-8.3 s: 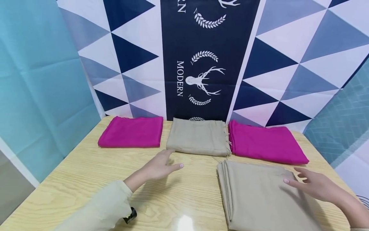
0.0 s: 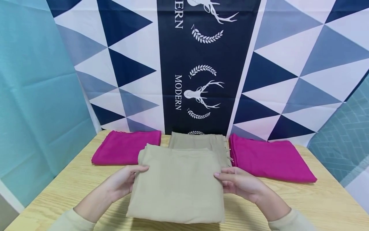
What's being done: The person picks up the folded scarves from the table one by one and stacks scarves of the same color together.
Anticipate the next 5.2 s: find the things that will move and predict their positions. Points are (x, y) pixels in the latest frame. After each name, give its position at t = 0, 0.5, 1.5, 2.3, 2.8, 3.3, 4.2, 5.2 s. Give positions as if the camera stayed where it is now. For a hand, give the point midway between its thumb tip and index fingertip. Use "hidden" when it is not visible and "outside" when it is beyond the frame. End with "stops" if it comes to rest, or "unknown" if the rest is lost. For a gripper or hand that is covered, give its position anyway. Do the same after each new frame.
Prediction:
large folded beige scarf: (178, 182) (167, 182) (147, 188) (140, 192) (138, 196) (139, 196) (142, 198) (142, 198)
left hand: (156, 167) (145, 168) (128, 175) (121, 179) (118, 183) (117, 188) (115, 173) (149, 150)
right hand: (225, 179) (210, 177) (188, 181) (179, 187) (178, 190) (185, 191) (222, 182) (235, 164)

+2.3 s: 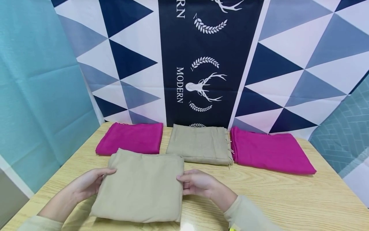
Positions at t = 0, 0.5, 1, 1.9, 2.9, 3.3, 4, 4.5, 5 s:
left hand: (123, 171) (121, 175) (120, 180) (118, 166) (150, 144) (160, 138) (170, 130) (174, 132) (176, 136)
right hand: (180, 180) (179, 183) (186, 183) (223, 176) (236, 158) (237, 149) (237, 138) stops

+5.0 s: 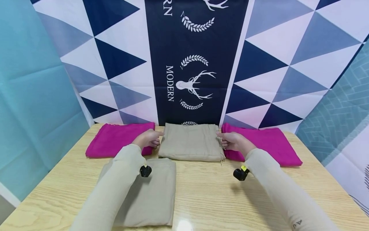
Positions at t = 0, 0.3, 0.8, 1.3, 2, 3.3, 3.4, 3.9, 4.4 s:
left hand: (168, 135) (168, 135) (170, 137) (176, 136) (173, 137) (172, 135) stops
right hand: (226, 136) (226, 136) (219, 138) (216, 138) (218, 138) (221, 138) stops

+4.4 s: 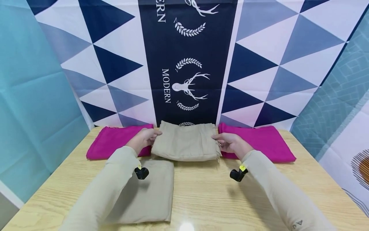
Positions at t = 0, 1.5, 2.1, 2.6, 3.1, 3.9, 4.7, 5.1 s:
folded beige fringed scarf: (186, 141) (184, 150) (181, 153) (176, 155) (174, 157) (171, 162) (165, 162) (161, 164)
left hand: (168, 133) (161, 142) (157, 146) (153, 147) (150, 149) (147, 154) (140, 153) (135, 151)
right hand: (218, 137) (221, 144) (218, 147) (214, 149) (212, 150) (209, 154) (204, 157) (200, 161)

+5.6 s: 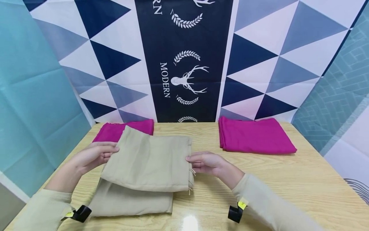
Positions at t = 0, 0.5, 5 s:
folded beige fringed scarf: (150, 161) (140, 164) (132, 179)
left hand: (126, 149) (113, 151) (106, 176)
right hand: (192, 159) (184, 161) (180, 177)

